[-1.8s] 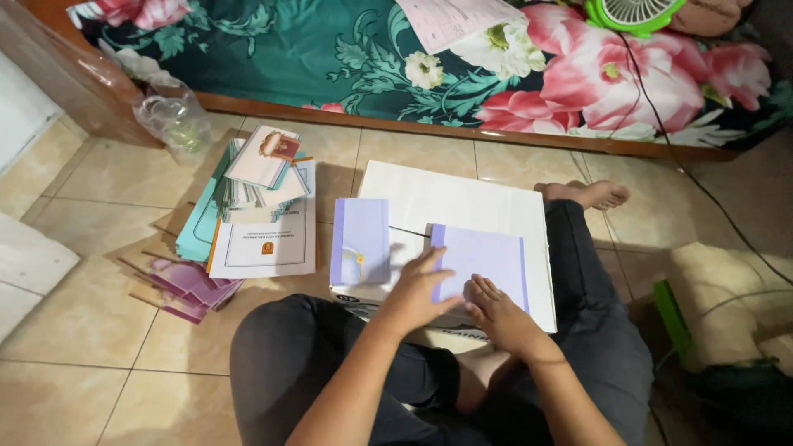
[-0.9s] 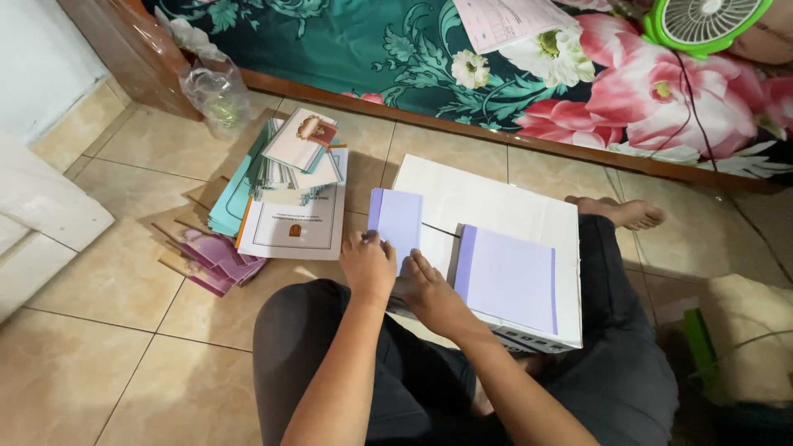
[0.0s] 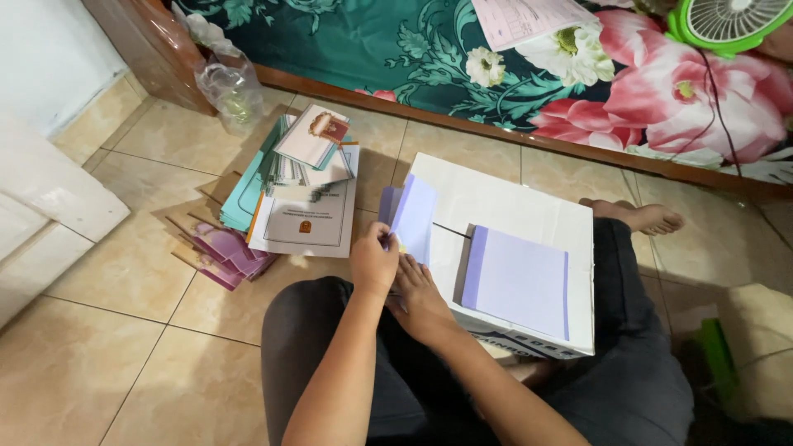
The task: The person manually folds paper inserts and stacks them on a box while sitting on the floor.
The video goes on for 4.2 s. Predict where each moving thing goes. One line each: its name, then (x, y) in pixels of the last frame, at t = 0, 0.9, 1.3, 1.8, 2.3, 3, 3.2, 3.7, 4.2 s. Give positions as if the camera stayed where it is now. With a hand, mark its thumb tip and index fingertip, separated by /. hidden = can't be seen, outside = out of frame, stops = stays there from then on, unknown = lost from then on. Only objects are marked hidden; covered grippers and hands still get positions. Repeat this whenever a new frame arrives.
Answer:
lavender folded paper insert: (414, 222) (524, 281) (520, 283) stops
left hand: (393, 240)/(388, 236) (493, 283)/(488, 266) (504, 328)/(497, 285) (499, 326)/(495, 285) (500, 325)/(499, 288) (499, 324)/(497, 287) (498, 325)/(497, 289) (496, 325)/(493, 288) (375, 238)/(365, 234)
right hand: (387, 303)/(392, 259) (556, 309)/(579, 290) (550, 313)/(575, 294) (530, 317)/(538, 293) (501, 287)/(520, 265) (507, 302)/(522, 279) (502, 300)/(518, 276) (499, 314)/(519, 289) (428, 279)/(439, 248)

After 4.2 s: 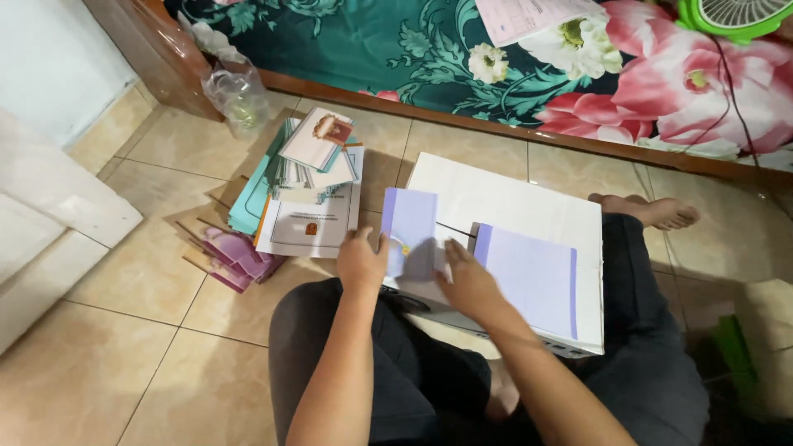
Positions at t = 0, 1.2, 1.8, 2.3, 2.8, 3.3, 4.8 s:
lavender folded paper insert: (409, 232) (549, 267) (532, 278) stops
left hand: (384, 236)/(374, 232) (499, 285)/(492, 266) (525, 325)/(511, 283) (516, 317)/(511, 281) (518, 315)/(512, 280) (511, 315)/(507, 282) (514, 317)/(499, 274)
right hand: (437, 276)/(447, 245) (583, 304)/(595, 292) (564, 318)/(591, 295) (571, 312)/(585, 291) (572, 310)/(584, 295) (512, 288)/(524, 258) (515, 264)/(534, 247)

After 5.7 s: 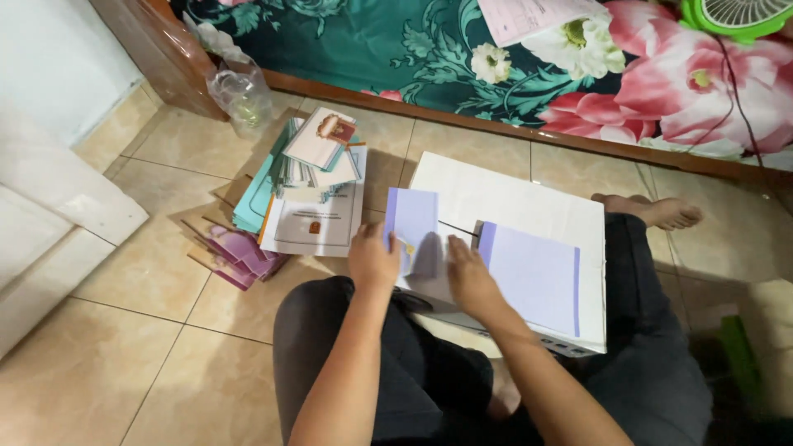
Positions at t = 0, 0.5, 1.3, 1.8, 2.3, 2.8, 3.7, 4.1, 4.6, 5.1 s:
lavender folded paper insert: (411, 230) (411, 230) (413, 225) (424, 226) (540, 268) (533, 277) stops
left hand: (393, 237)/(386, 228) (403, 240)/(387, 234) (403, 243)/(394, 230) (409, 240)/(410, 236) (492, 270)/(492, 252) (517, 317)/(511, 283) (511, 316)/(506, 284) stops
right hand: (456, 268)/(451, 241) (417, 275)/(421, 245) (418, 277)/(420, 246) (439, 250)/(442, 245) (583, 300)/(579, 303) (573, 308)/(574, 306) (531, 316)/(539, 286) (519, 278)/(532, 251) (516, 263)/(531, 241) (515, 258)/(532, 237)

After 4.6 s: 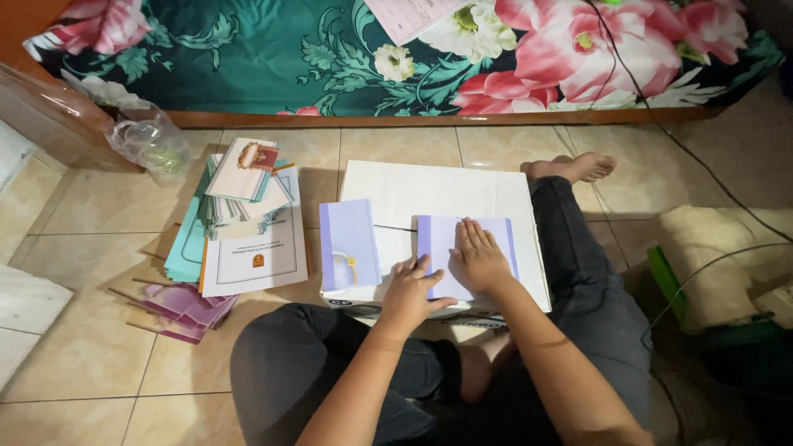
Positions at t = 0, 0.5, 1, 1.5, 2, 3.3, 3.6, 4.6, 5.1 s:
lavender folded paper insert: (349, 244) (349, 244) (349, 244) (349, 244) (349, 244) (470, 259) stops
left hand: (455, 303)/(443, 273) (454, 302)/(444, 273) (454, 301)/(444, 271) (455, 305)/(444, 272) (304, 249)/(297, 238) (429, 278)/(434, 261) (463, 298)/(442, 265) (459, 305)/(440, 264) (456, 305)/(441, 264)
right hand: (452, 250)/(462, 225) (452, 245)/(463, 221) (454, 268)/(462, 240) (464, 295)/(468, 267) (372, 277)/(369, 250) (515, 278)/(519, 263) (513, 279)/(524, 261) (449, 254)/(461, 229) (454, 266)/(463, 239)

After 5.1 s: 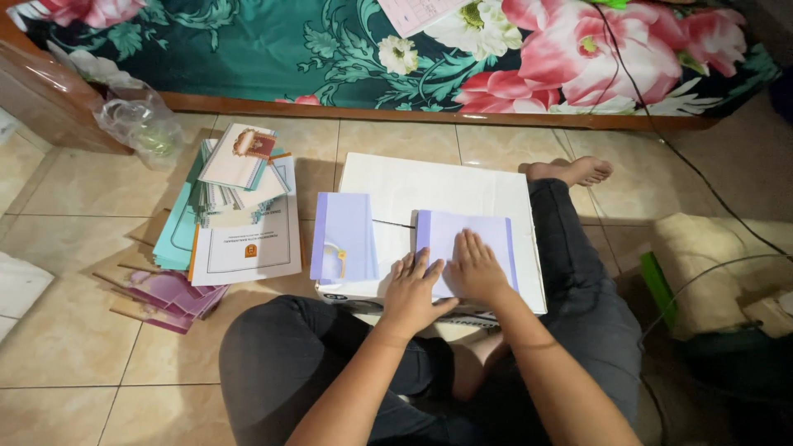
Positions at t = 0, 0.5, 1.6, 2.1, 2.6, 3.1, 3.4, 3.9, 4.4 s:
lavender folded paper insert: (343, 237) (343, 237) (371, 214) (475, 244) (471, 256) stops
left hand: (455, 303)/(440, 262) (443, 316)/(438, 262) (359, 248)/(357, 249) (424, 270)/(415, 247) (453, 291)/(449, 267) (454, 301)/(445, 269) (456, 300)/(444, 270) (447, 289)/(446, 271) (445, 287)/(447, 271)
right hand: (453, 263)/(462, 236) (462, 303)/(466, 269) (362, 266)/(397, 228) (515, 285)/(523, 269) (512, 290)/(521, 264) (463, 290)/(469, 260) (452, 248)/(464, 222) (452, 248)/(465, 224) (453, 263)/(460, 235)

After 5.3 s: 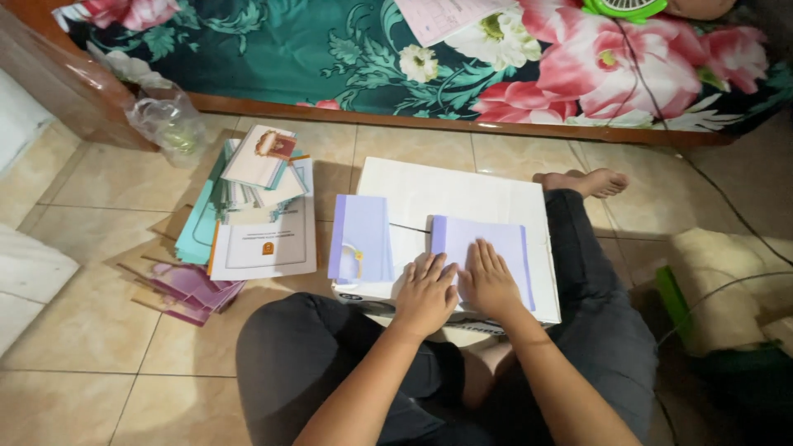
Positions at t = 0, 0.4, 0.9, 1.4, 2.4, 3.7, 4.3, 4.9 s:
lavender folded paper insert: (359, 238) (359, 238) (359, 238) (374, 229) (486, 263) (478, 265) stops
left hand: (452, 289)/(455, 266) (384, 255)/(382, 248) (352, 259)/(330, 247) (368, 251)/(363, 251) (468, 307)/(464, 279) (464, 311)/(457, 281) (466, 310)/(460, 282) (450, 295)/(435, 266)
right hand: (462, 270)/(475, 247) (430, 279)/(442, 265) (371, 296)/(370, 264) (370, 273)/(396, 242) (518, 296)/(535, 266) (460, 255)/(473, 231) (461, 258)/(473, 234) (467, 296)/(469, 270)

